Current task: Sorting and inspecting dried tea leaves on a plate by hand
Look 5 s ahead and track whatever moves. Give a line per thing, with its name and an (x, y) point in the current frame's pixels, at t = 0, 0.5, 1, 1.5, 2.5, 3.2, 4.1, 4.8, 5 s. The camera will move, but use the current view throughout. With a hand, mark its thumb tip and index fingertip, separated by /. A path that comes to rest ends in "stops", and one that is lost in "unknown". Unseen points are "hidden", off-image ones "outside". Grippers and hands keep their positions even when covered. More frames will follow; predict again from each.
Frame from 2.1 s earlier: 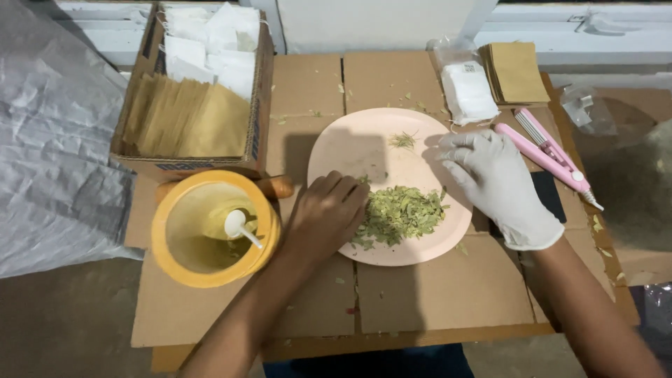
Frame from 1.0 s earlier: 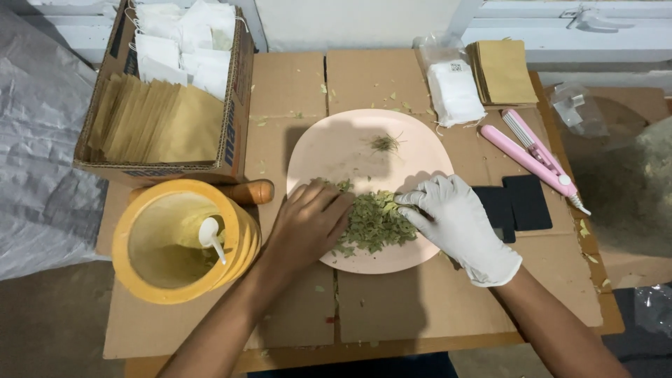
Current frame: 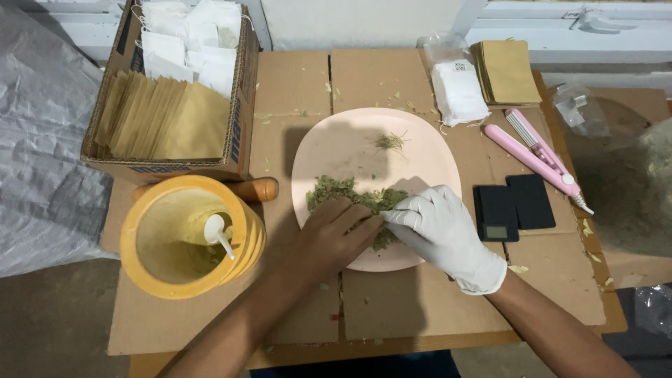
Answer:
pile of dried green tea leaves: (371, 210) (372, 213) (371, 215) (373, 212) (380, 221) (380, 221) (356, 222) (347, 226) (346, 226)
left hand: (381, 223)/(376, 224) (372, 223)/(369, 219) (364, 215)/(359, 212) (375, 226)/(369, 223) (357, 209)/(349, 206) (341, 200)/(338, 200) (325, 197)/(338, 187) (319, 188)/(330, 170) (317, 190)/(330, 167)
right hand: (389, 219)/(392, 218) (384, 218)/(387, 217) (388, 223)/(394, 222) (385, 225)/(388, 213) (409, 163)/(418, 157) (395, 143)/(399, 137) (364, 207)/(369, 202) (347, 208)/(351, 208) (349, 205)/(356, 208)

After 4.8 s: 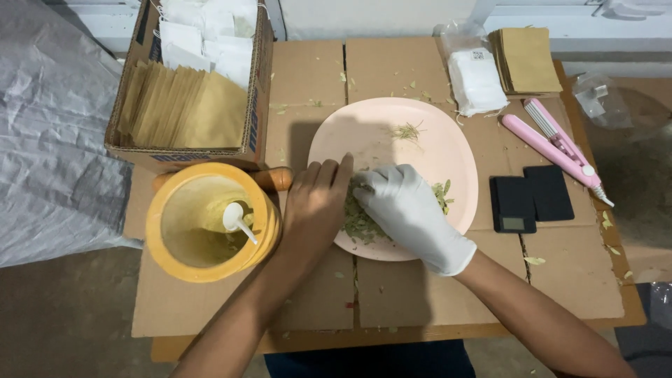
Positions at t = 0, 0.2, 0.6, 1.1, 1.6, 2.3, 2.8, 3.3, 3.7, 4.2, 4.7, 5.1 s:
pile of dried green tea leaves: (364, 215) (363, 215) (366, 213) (375, 216) (373, 212) (372, 214) (374, 215) (374, 217) (378, 218) (378, 216) (380, 216) (384, 214)
left hand: (338, 177)/(349, 159) (335, 179)/(349, 156) (342, 186)/(358, 173) (370, 197)/(369, 193) (352, 190)/(353, 190) (350, 185)/(349, 193) (348, 189)/(354, 188) (359, 192)/(364, 190) (372, 199)/(371, 192) (374, 195)/(374, 193) (372, 192)/(371, 192) (373, 196)/(369, 195)
right hand: (364, 198)/(368, 198) (366, 194)/(372, 198) (377, 196)/(384, 197) (387, 199)/(387, 192) (387, 195)/(393, 192) (373, 180)/(373, 180) (370, 176)/(379, 178) (373, 189)/(378, 187) (379, 195)/(383, 187) (382, 194)/(382, 188) (380, 198)/(384, 191) (375, 199)/(376, 184)

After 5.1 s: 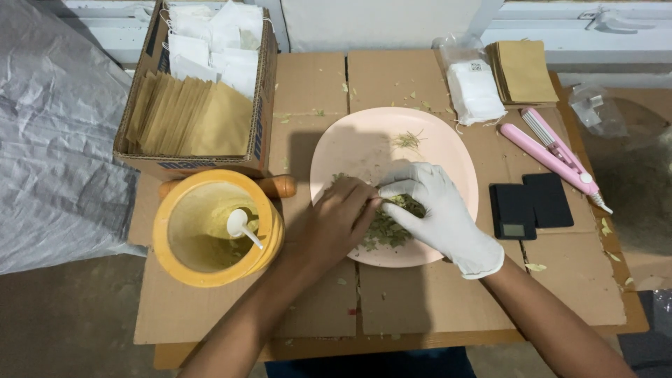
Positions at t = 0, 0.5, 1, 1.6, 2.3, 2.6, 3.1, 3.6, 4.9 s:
pile of dried green tea leaves: (386, 220) (388, 220) (387, 221) (393, 219) (402, 222) (407, 218) (399, 209) (393, 207) (393, 205)
left hand: (375, 203)/(371, 202) (373, 202)/(367, 205) (375, 204)/(374, 202) (359, 193)/(360, 178) (370, 200)/(375, 190) (396, 234)/(404, 218) (414, 265)/(411, 233) (416, 257)/(415, 223) (414, 231)/(411, 226)
right hand: (377, 206)/(377, 191) (388, 196)/(391, 189) (384, 202)/(387, 195) (416, 137)/(417, 132) (454, 200)/(447, 193) (454, 211)/(448, 198) (430, 222)/(425, 209) (438, 222)/(437, 203) (415, 231)/(423, 222)

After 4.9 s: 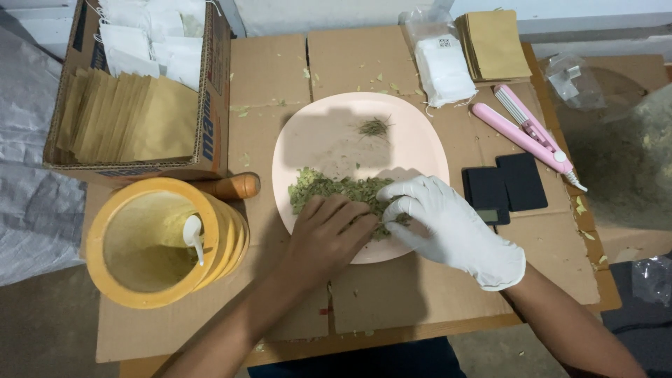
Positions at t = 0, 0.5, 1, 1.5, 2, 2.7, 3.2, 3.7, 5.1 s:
pile of dried green tea leaves: (355, 201) (352, 199) (351, 200) (349, 199) (348, 199) (348, 201) (348, 201) (351, 202) (359, 215)
left hand: (378, 226)/(375, 221) (379, 225)/(369, 226) (369, 223)/(367, 226) (369, 222)/(365, 226) (372, 225)/(365, 225) (369, 222)/(368, 220) (364, 218)/(367, 217) (363, 218)/(366, 211) (337, 209)/(345, 193)
right hand: (382, 225)/(389, 215) (375, 232)/(379, 206) (376, 217)/(378, 218) (379, 212)/(382, 217) (383, 211)/(384, 220) (381, 213)/(383, 219) (382, 214)/(383, 218) (380, 213)/(383, 214) (400, 144)/(402, 127)

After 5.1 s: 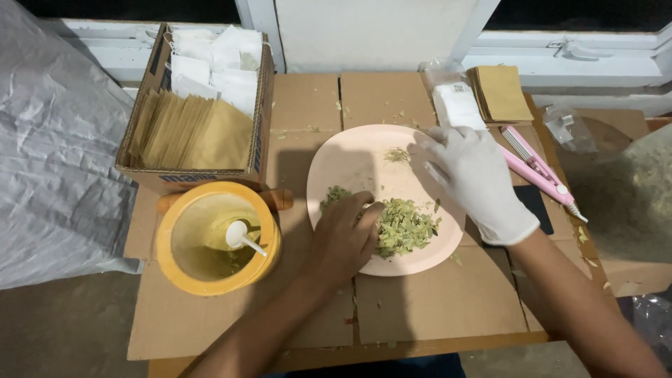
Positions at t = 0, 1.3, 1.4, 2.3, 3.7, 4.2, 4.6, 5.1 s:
pile of dried green tea leaves: (397, 225) (384, 231) (382, 230) (379, 230) (378, 225) (380, 225) stops
left hand: (373, 221)/(383, 206) (366, 211)/(366, 217) (359, 212)/(361, 212) (371, 221)/(370, 217) (378, 220)/(377, 216) (384, 223)/(380, 218) (377, 220)/(379, 211) (382, 222)/(383, 215)
right hand: (426, 169)/(428, 154) (406, 227)/(403, 217) (405, 221)/(403, 215) (386, 226)/(386, 219) (384, 226)/(387, 215) (391, 222)/(391, 216) stops

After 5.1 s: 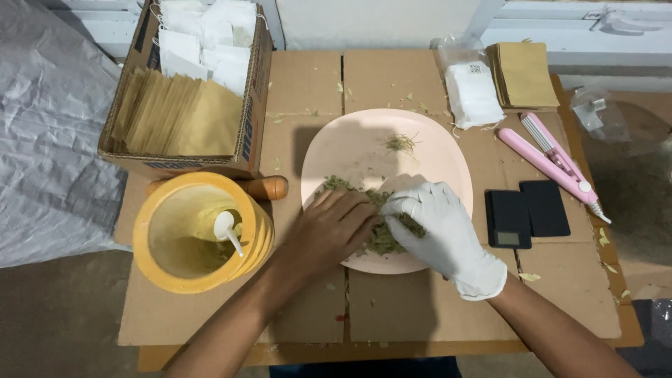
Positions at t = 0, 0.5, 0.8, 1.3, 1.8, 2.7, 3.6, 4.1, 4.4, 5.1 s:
pile of dried green tea leaves: (378, 223) (382, 225) (381, 227) (382, 230) (387, 225) (387, 225) (365, 225) stops
left hand: (374, 220)/(375, 213) (374, 218)/(371, 210) (377, 221)/(372, 215) (377, 218)/(372, 217) (359, 204)/(357, 199) (341, 206)/(354, 193) (338, 200)/(342, 199) (341, 201)/(348, 203) (341, 202)/(346, 205) (347, 210)/(352, 211)
right hand: (386, 216)/(389, 210) (388, 221)/(396, 201) (382, 221)/(386, 209) (381, 220)/(385, 206) (425, 185)/(435, 174) (421, 146)/(420, 138) (380, 215)/(384, 210) (377, 209)/(376, 208) (369, 206)/(370, 205) (366, 215)/(372, 208)

